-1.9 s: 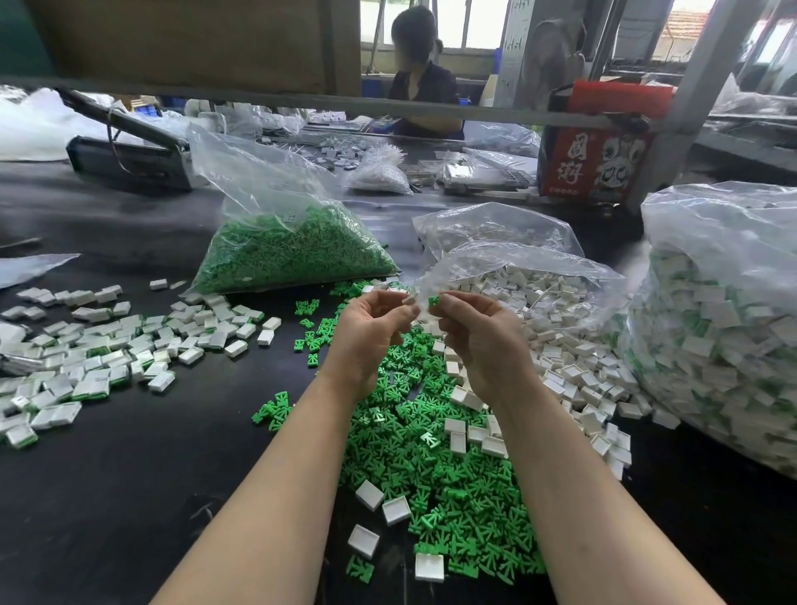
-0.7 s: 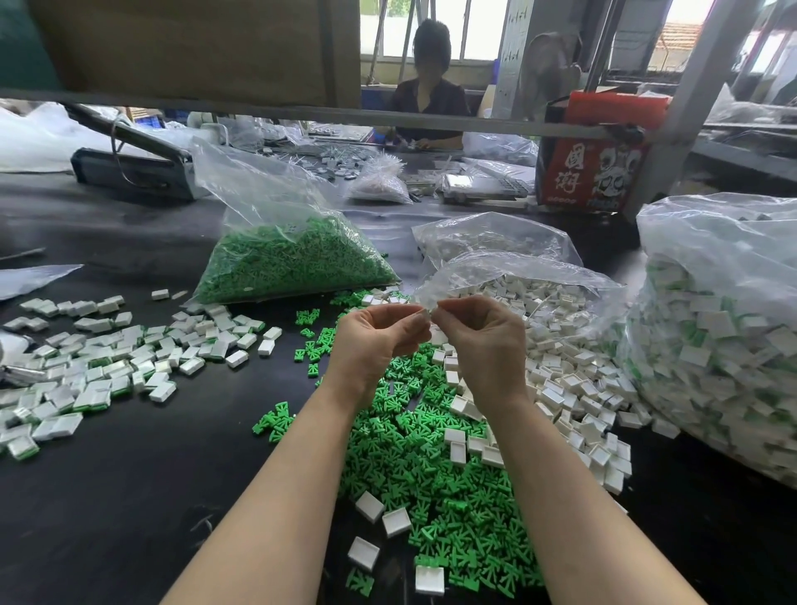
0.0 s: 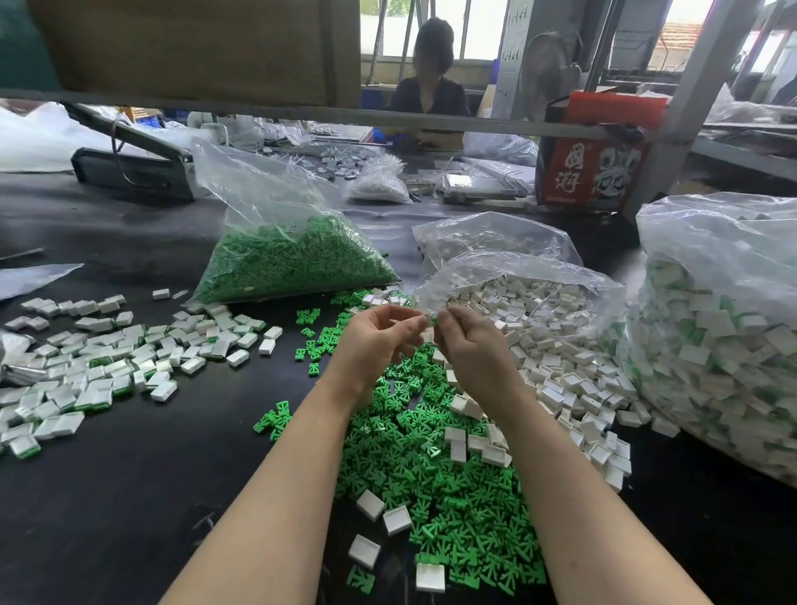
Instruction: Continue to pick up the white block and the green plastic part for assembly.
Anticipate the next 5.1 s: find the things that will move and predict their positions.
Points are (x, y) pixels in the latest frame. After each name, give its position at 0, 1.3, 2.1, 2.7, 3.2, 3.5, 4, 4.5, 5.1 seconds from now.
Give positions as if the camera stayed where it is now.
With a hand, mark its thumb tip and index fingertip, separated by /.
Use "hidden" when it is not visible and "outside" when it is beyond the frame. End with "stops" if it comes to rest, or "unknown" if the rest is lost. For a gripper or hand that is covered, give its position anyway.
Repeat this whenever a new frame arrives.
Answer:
white plastic block: (426, 319) (423, 329) (443, 327) (435, 325) (429, 324) (429, 325) (430, 325) (431, 325) (437, 325)
left hand: (424, 320)/(424, 324) (417, 324)/(405, 348) (435, 321)/(449, 339) (436, 324)/(455, 340) (437, 327)/(457, 350) (438, 330)/(452, 355) (438, 326)/(449, 356) (424, 321)/(431, 338) (432, 322)/(447, 341)
right hand: (438, 313)/(437, 341) (425, 316)/(427, 345) (447, 294)/(445, 336) (449, 302)/(446, 346) (437, 308)/(436, 353) stops

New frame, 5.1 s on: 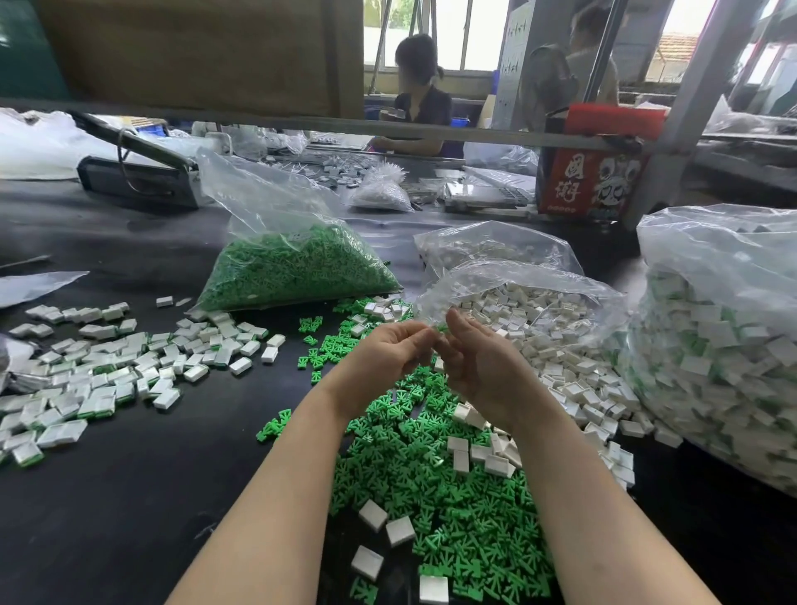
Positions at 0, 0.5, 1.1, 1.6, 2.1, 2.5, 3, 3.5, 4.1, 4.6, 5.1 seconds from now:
green plastic clip: (442, 331) hidden hidden hidden hidden (434, 334) (429, 340) (428, 341) (427, 341) hidden hidden
left hand: (435, 331)/(450, 350) (430, 336)/(430, 350) (429, 334)/(418, 359) (433, 328)/(433, 350) (429, 333)/(446, 354) (424, 335)/(442, 351) (422, 336)/(435, 356) (422, 337)/(435, 355) (420, 336)/(436, 353) (430, 339)/(437, 357) (436, 349)/(455, 366)
right hand: (444, 315)/(441, 334) (435, 318)/(435, 346) (430, 327)/(433, 355) (442, 314)/(437, 346) (433, 331)/(433, 351) (432, 338)/(430, 348) (426, 344)/(427, 364) (425, 345)/(425, 360) (424, 348)/(421, 360) (437, 333)/(432, 357) (431, 343)/(424, 364)

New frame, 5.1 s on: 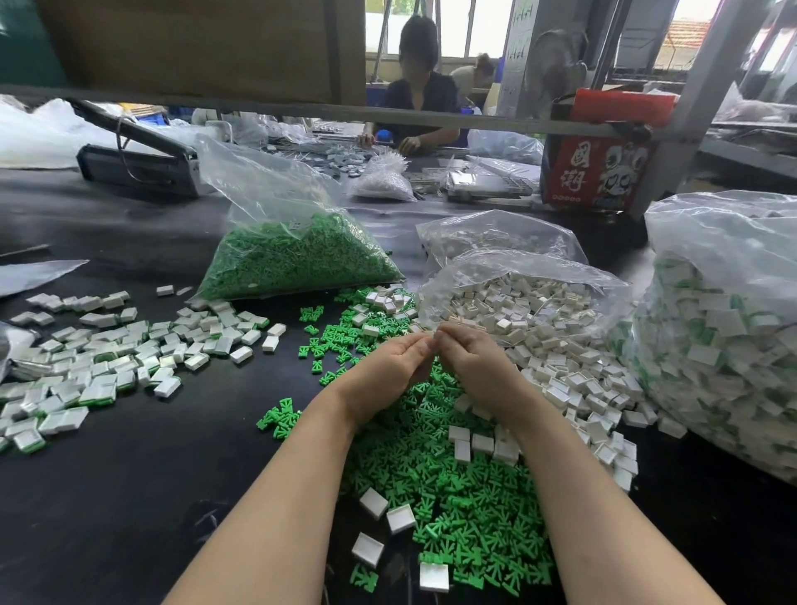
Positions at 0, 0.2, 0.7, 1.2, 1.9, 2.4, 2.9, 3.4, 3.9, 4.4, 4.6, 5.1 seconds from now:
white plastic block: hidden hidden (433, 314) (444, 315) hidden hidden hidden hidden (449, 310) (285, 325) (264, 333) (261, 338)
green plastic clip: hidden hidden (437, 309) (447, 312) hidden hidden hidden hidden (448, 305) (291, 326) hidden hidden
left hand: (438, 338)/(458, 355) (436, 335)/(458, 352) (434, 317)/(443, 311) (443, 315)/(451, 312) (443, 315)/(447, 320) (445, 317)/(446, 325) (440, 319)/(438, 323) (447, 319)/(448, 324) (451, 313)/(453, 315) (299, 329)/(294, 321) (259, 334)/(263, 325) (287, 327)/(291, 318)
right hand: (433, 332)/(425, 353) (432, 332)/(427, 354) (449, 306)/(422, 344) (454, 303)/(419, 319) (440, 300)/(414, 328) (434, 312)/(410, 338) (430, 316)/(408, 338) (443, 311)/(415, 340) (450, 310)/(438, 334) (462, 309)/(454, 339) (467, 310)/(458, 342) (464, 340)/(463, 337)

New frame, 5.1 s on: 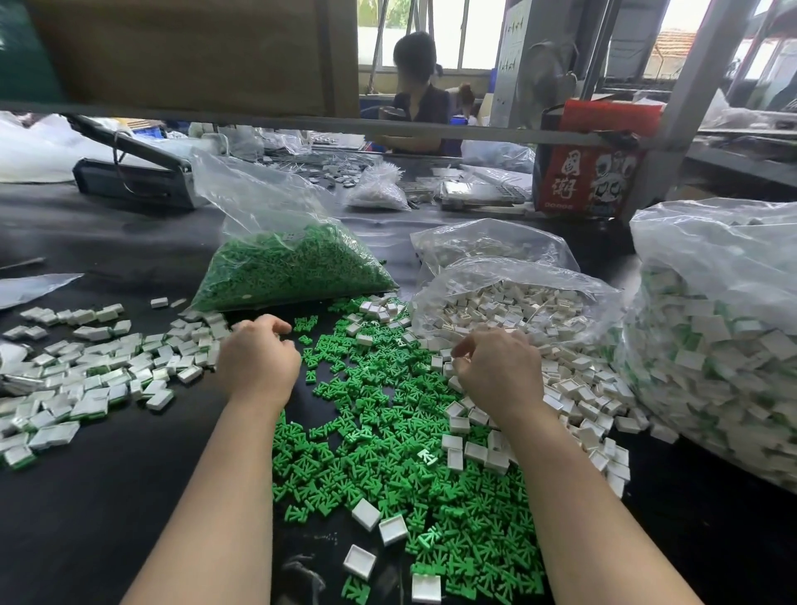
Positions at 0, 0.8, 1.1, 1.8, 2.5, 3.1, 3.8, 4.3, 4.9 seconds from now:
white plastic block: hidden (471, 339) (427, 325) (396, 311) (406, 306) (420, 315) (423, 314) (429, 331) hidden
green plastic clip: hidden hidden hidden (442, 379) (438, 314) (431, 311) (430, 314) (434, 331) hidden
left hand: (280, 337)/(284, 328) (419, 355)/(414, 345) (431, 332)/(430, 333) (397, 322)/(397, 299) (402, 318)/(405, 298) (420, 313)/(429, 319) (418, 308)/(429, 313) (423, 328)/(430, 341) (421, 333)/(422, 356)
right hand: (456, 348)/(456, 345) (443, 331)/(445, 325) (428, 325)/(427, 313) (408, 398)/(402, 391) (444, 319)/(435, 297) (438, 314)/(437, 303) (436, 314)/(434, 305) (440, 320)/(437, 337) (434, 325)/(435, 355)

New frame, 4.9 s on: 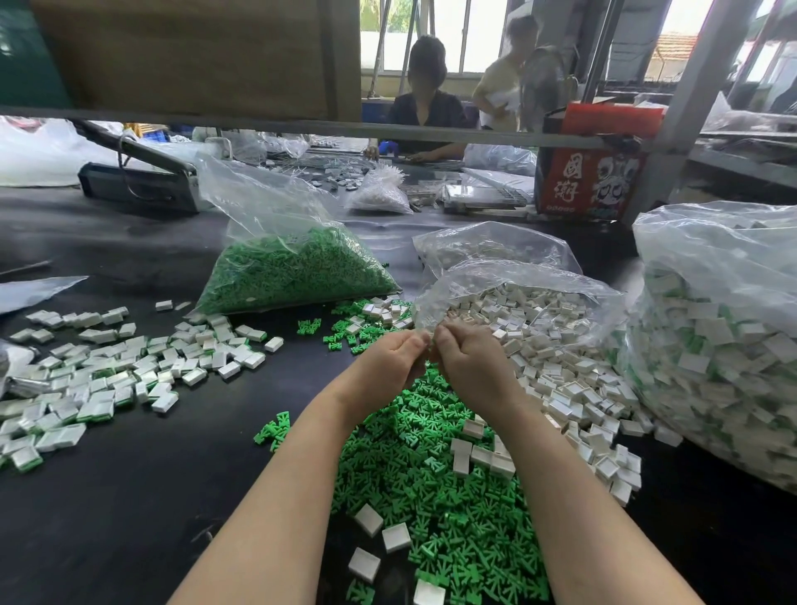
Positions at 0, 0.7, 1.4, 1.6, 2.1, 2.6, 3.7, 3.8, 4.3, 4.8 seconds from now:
white plastic block: hidden hidden (418, 317) (425, 314) (437, 317) (435, 321) hidden hidden (437, 321) (288, 340)
green plastic clip: hidden hidden (420, 315) (426, 311) (439, 312) (436, 316) hidden hidden (437, 310) (298, 337)
left hand: (424, 335)/(426, 359) (427, 337)/(441, 362) (424, 320)/(434, 333) (425, 313)/(443, 301) (437, 318)/(448, 310) (430, 320)/(441, 316) (433, 321)/(437, 322) (434, 322)/(438, 323) (432, 316)/(440, 319) (304, 341)/(298, 332)
right hand: (437, 327)/(438, 358) (430, 347)/(429, 358) (431, 336)/(413, 294) (449, 310)/(421, 328) (444, 307)/(416, 325) (439, 309)/(418, 338) (428, 321)/(410, 352) (428, 321)/(413, 356) (445, 309)/(433, 341) (454, 346)/(453, 353)

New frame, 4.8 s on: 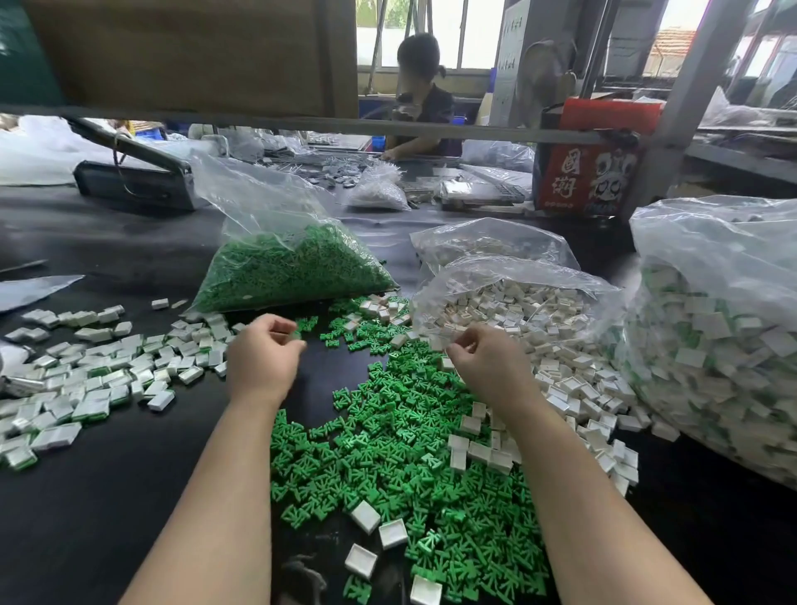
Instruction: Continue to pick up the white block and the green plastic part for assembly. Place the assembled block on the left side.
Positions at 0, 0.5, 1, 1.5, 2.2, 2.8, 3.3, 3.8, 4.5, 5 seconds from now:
white plastic block: (284, 337) (271, 339) (255, 360) stops
green plastic clip: (295, 334) (277, 337) hidden hidden hidden hidden hidden hidden hidden hidden
white plastic block: hidden hidden hidden (434, 337) (406, 305) (403, 309) (420, 311) (420, 313) (427, 315) (428, 316)
green plastic clip: hidden hidden hidden hidden (407, 365) (440, 301) (429, 310) (448, 304) (434, 309) (435, 311)
left hand: (301, 339)/(294, 329) (275, 335)/(255, 318) (406, 341)/(406, 336) (433, 340)/(441, 342) (401, 306)/(407, 297) (405, 311)/(409, 299) (423, 315)/(416, 309) (428, 313)/(422, 312) (433, 320)/(429, 317) (430, 319)/(426, 317)
right hand: (451, 343)/(450, 349) (454, 360)/(448, 340) (459, 361)/(458, 354) (435, 337)/(430, 331) (410, 359)/(402, 362) (444, 311)/(443, 300) (430, 320)/(430, 314) (450, 310)/(449, 297) (437, 315)/(439, 308) (440, 315)/(441, 309)

